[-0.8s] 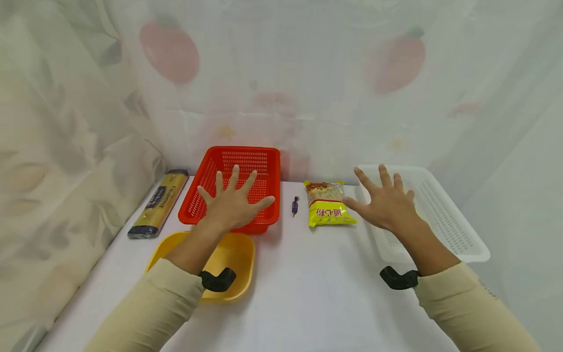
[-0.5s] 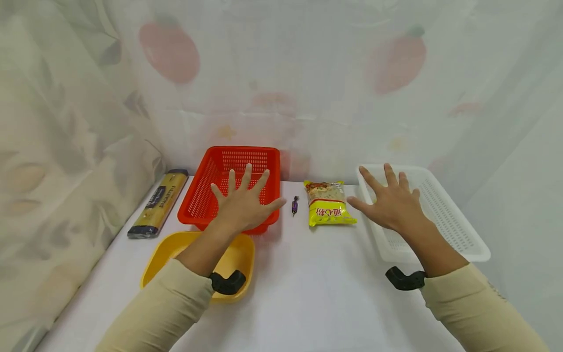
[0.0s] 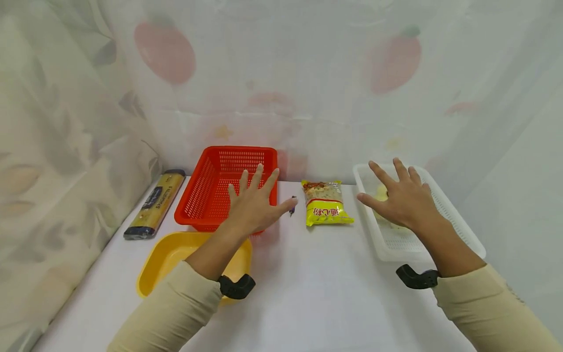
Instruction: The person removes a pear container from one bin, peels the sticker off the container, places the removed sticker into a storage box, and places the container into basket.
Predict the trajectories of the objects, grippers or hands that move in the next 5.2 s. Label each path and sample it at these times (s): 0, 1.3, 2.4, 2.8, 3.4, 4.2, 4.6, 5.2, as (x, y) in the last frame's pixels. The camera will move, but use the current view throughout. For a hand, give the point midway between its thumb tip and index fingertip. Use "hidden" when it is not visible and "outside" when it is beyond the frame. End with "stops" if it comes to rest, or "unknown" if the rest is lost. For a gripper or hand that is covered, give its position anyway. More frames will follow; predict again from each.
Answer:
left hand: (280, 185) (322, 200) (356, 221) (364, 226) (376, 233) (383, 235) stops
right hand: (361, 179) (399, 180) (421, 184) (424, 184) stops

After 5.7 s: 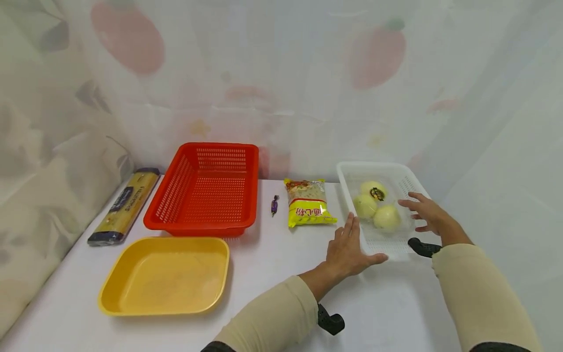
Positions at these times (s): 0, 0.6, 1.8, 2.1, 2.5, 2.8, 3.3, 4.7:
clear plastic container of pears: (376, 205) (376, 205) (378, 205) (378, 203) (379, 204) (382, 201) (387, 197) (383, 193)
round black and yellow sticker: (377, 195) (377, 195) (377, 193) (377, 193) (379, 193) (383, 191) (389, 185) (388, 177)
right hand: (399, 197) (396, 204) (393, 207) (395, 205) (397, 206) (400, 205) (409, 202) (407, 197)

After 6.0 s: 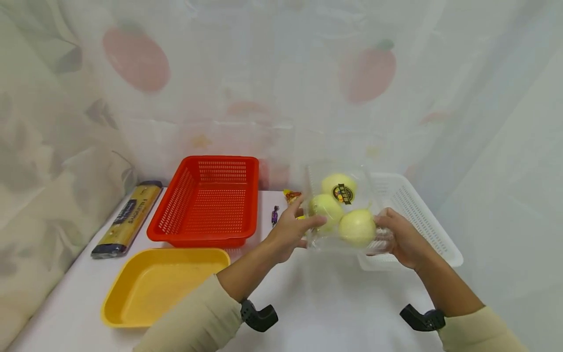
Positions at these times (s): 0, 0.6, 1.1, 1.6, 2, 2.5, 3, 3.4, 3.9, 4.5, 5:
clear plastic container of pears: (341, 207) (326, 224) (313, 242) (308, 259) (303, 269) (300, 273) stops
round black and yellow sticker: (343, 194) (325, 209) (314, 228) (308, 246) (303, 255) (300, 261) stops
left hand: (311, 204) (291, 221) (279, 242) (273, 260) (271, 269) (267, 276) (265, 279) (264, 279) (264, 279) (264, 278) (265, 273)
right hand: (367, 217) (352, 239) (338, 258) (332, 276) (327, 283) (324, 288) (322, 289) (322, 288) (323, 279) (323, 255) (302, 248)

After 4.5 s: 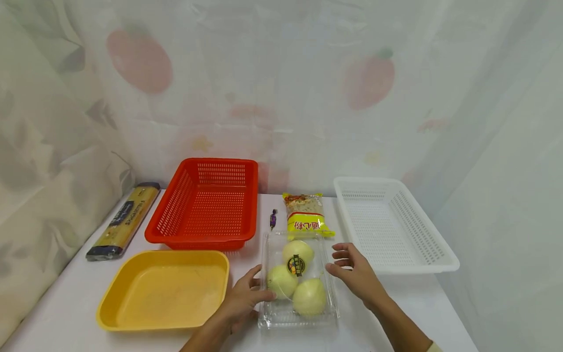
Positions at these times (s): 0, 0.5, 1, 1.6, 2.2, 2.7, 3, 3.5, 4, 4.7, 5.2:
right hand: (323, 259) (302, 251) (293, 249) (291, 255) (290, 258) (288, 259) (289, 261) (287, 262) (288, 259) (290, 256) (296, 253)

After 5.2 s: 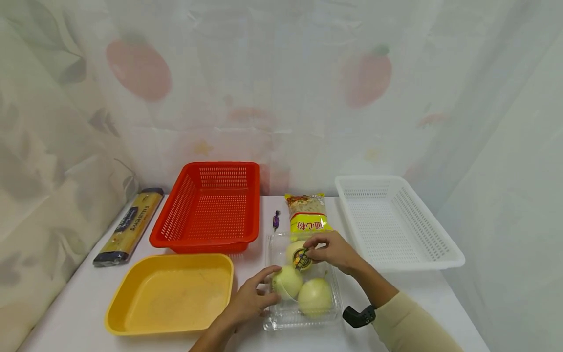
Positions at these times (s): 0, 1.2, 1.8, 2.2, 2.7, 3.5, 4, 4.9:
left hand: (275, 285) (266, 280) (239, 274) (207, 271) (168, 270) (129, 281) (119, 287) (123, 299)

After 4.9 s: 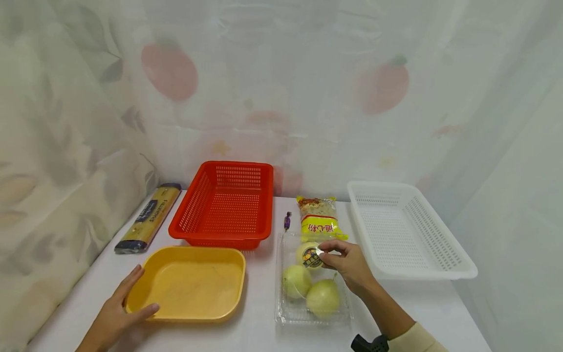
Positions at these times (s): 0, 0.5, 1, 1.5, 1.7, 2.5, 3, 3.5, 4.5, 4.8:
round black and yellow sticker: (313, 257) (311, 256) (304, 250) (291, 246) (284, 245) (247, 247) (225, 249) (208, 254) (195, 265) (193, 269)
right hand: (314, 254) (312, 253) (306, 247) (292, 242) (284, 240) (247, 242) (225, 245) (207, 250) (195, 262) (192, 266)

